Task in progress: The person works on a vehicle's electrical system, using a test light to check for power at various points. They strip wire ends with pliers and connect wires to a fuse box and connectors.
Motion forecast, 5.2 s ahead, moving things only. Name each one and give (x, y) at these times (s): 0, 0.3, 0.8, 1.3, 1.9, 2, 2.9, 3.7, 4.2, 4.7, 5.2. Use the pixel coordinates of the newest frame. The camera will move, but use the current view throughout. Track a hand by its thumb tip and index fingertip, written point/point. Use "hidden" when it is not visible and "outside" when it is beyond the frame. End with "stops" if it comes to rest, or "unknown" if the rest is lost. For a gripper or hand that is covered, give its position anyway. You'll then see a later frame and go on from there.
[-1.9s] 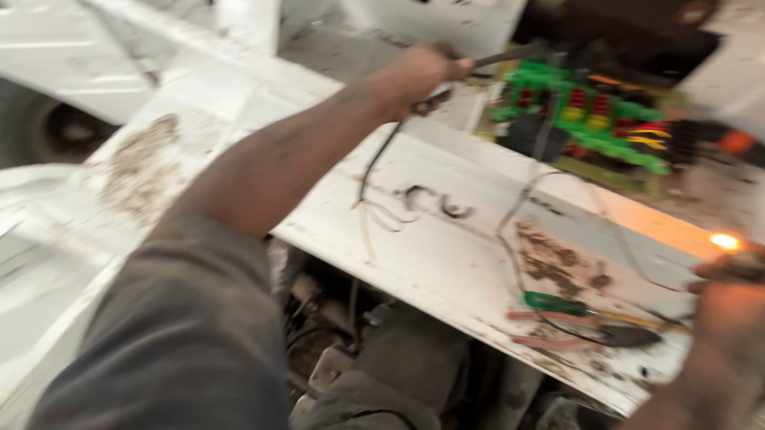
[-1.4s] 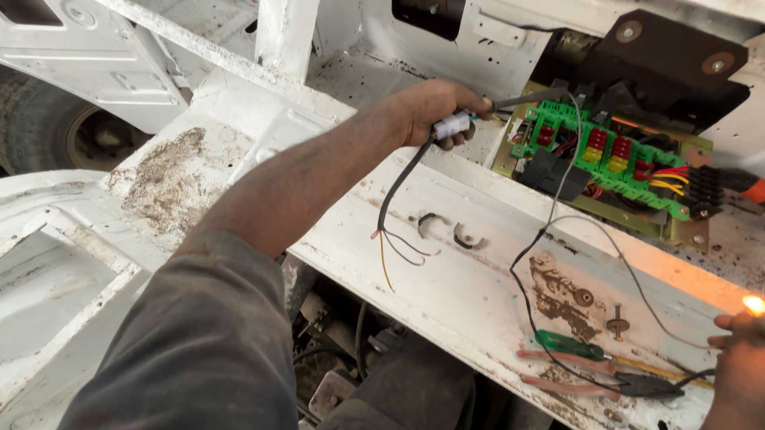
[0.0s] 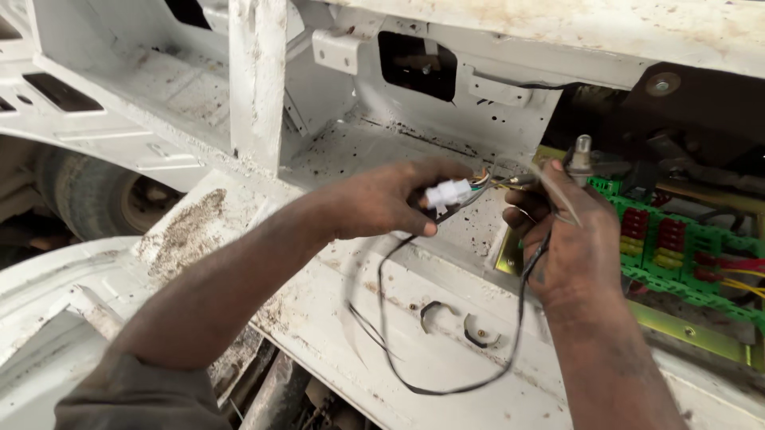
test light with bulb, probe and wire leads: (574, 185) (592, 197) (529, 202) (502, 203) (495, 208) (492, 206) (583, 286) outside outside outside outside
short black cable with white plug and bare wire ends: (388, 245) (354, 225) (352, 226) (360, 226) (390, 205) (393, 208) (369, 246) (380, 237) stops
white harness connector with coloured wires: (460, 190) (439, 180) (439, 191) (451, 196) (504, 184) (504, 184) (459, 192) (468, 194) stops
left hand: (434, 233)/(463, 177) (434, 197)/(452, 171) (428, 202)/(453, 163) (429, 217)/(446, 159) (394, 226)/(409, 205) (388, 233)/(405, 212) (366, 242)/(377, 230) (412, 390)/(420, 380) (467, 394)/(476, 385) outside outside
right hand: (554, 168)/(542, 170) (564, 185)/(552, 191) (509, 213)/(492, 203) (484, 204)/(476, 215) (496, 171)/(476, 177) (491, 172)/(470, 179) (582, 254)/(568, 235) outside outside outside outside

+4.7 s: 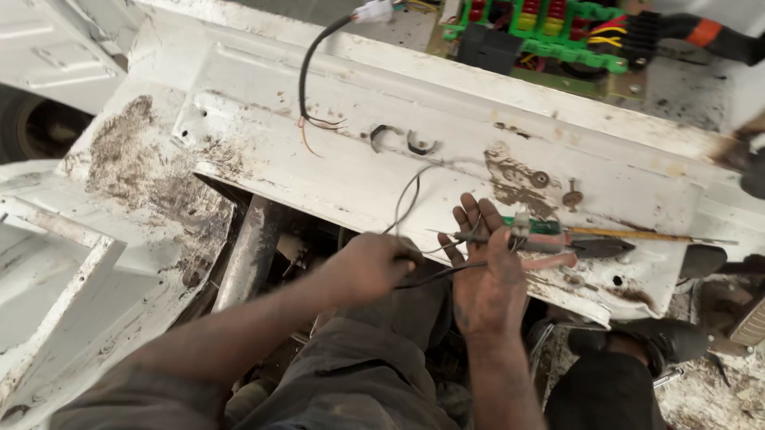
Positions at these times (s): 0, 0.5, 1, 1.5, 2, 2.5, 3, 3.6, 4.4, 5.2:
test light with bulb, probe and wire leads: (496, 239) (501, 279) (485, 293) (416, 303) (500, 318) (606, 287) (602, 274) (605, 269) (616, 273) (672, 190)
left hand: (408, 274)/(416, 264) (439, 327)/(474, 292) (446, 316)/(435, 311) (398, 319)/(400, 302) (387, 294)/(403, 286) (345, 194)/(358, 189) (331, 154)/(325, 145) (342, 140)/(346, 133) (345, 130)/(351, 128) (353, 170)/(345, 168)
right hand: (504, 230)/(481, 203) (550, 328)/(510, 270) (527, 342)/(503, 316) (453, 359)/(460, 323) (492, 328)/(498, 310) (607, 270)/(606, 249) (602, 247)/(593, 229) (588, 248)/(578, 229) (603, 240)/(599, 223) (625, 163)/(639, 164)

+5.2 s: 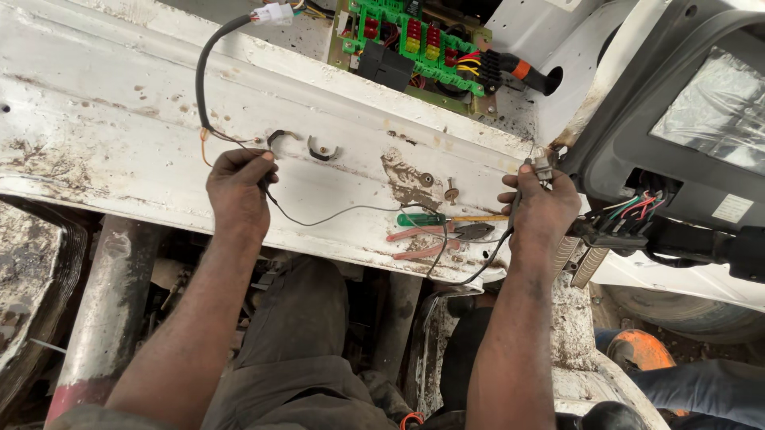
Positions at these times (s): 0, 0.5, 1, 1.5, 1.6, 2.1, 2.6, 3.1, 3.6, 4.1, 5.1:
test light with bulb, probe and wire leads: (535, 185) (540, 169) (554, 171) (531, 173) (549, 171) (375, 350) (323, 297) (268, 240) stops
short black cable with white plug and bare wire ends: (204, 56) (204, 56) (204, 56) (204, 56) (204, 56) (204, 56) (204, 56) (230, 24) outside outside outside
white harness connector with coloured wires: (281, 13) (281, 13) (281, 13) (281, 13) (281, 13) (281, 13) (281, 13) outside outside outside outside
left hand: (271, 155)/(259, 152) (282, 166)/(268, 155) (285, 173)/(273, 158) (283, 182)/(273, 162) (296, 206)/(288, 183) (333, 313)/(308, 230) (349, 332)/(345, 288) (297, 37)/outside outside outside outside
right hand: (525, 166)/(528, 167) (535, 160)/(533, 163) (545, 160)/(542, 166) (523, 160)/(521, 158) (549, 159)/(534, 153) (594, 249)/(546, 253) (597, 186)/(580, 177) (315, 30)/outside outside outside outside

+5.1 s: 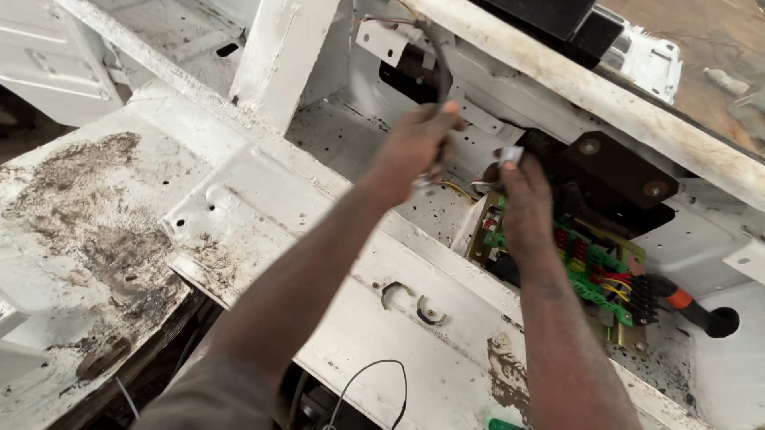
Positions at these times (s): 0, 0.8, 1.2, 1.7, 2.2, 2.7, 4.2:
short black cable with white plug and bare wire ends: (441, 72) (294, 182) (286, 193) stops
white harness connector with coloured wires: (510, 155) (549, 144) (536, 136) (487, 133) (494, 125) (493, 125) (486, 121)
left hand: (457, 99)/(467, 125) (310, 208)/(297, 203) (487, 150)/(482, 133) (499, 109)/(500, 107) (496, 122)/(492, 116) (493, 122)/(495, 113) (478, 137)/(497, 107)
right hand: (507, 164)/(497, 155) (555, 147)/(546, 136) (539, 144)/(541, 135) (488, 172)/(489, 163) (487, 174)/(489, 165) (501, 163)/(497, 160) (502, 160)/(493, 154)

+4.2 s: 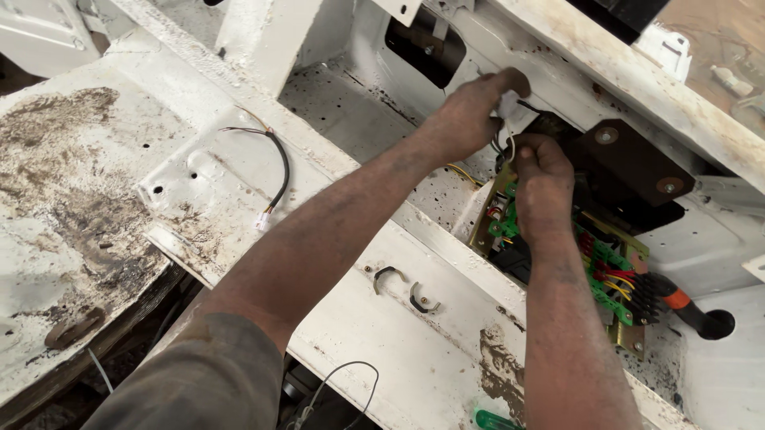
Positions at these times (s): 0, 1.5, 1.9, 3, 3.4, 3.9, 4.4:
white harness connector with coloured wires: (508, 104) (525, 98) (528, 94) (535, 100) (554, 126) (515, 101) (489, 147)
left hand: (496, 121)/(521, 90) (509, 142)/(517, 101) (507, 134)/(508, 114) (511, 136)/(515, 120) (518, 160)/(524, 142) (483, 115)/(493, 94) (477, 147)/(479, 142)
right hand: (518, 149)/(509, 142) (516, 134)/(518, 132) (518, 139)/(517, 131) (504, 141)/(505, 139) (499, 141)/(510, 124) (500, 143)/(493, 144) (496, 159)/(506, 138)

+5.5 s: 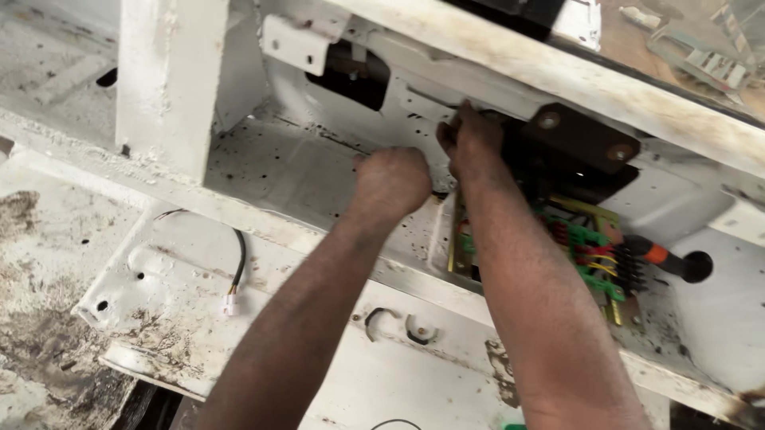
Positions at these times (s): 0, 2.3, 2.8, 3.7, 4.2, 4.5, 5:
white harness connector with coloured wires: (412, 182) hidden hidden (454, 190) (447, 164) (439, 166) (430, 186)
pliers with pink handles: hidden outside outside (627, 337) (507, 233) (502, 230) (554, 214)
green-handled screwdriver with yellow shaft: (516, 428) (516, 428) outside outside hidden hidden hidden
right hand: (465, 102)/(461, 110) (525, 417)/outside outside (595, 425)/(582, 366) (523, 272)/(493, 248) (532, 273)/(502, 248) (565, 217)/(526, 207)

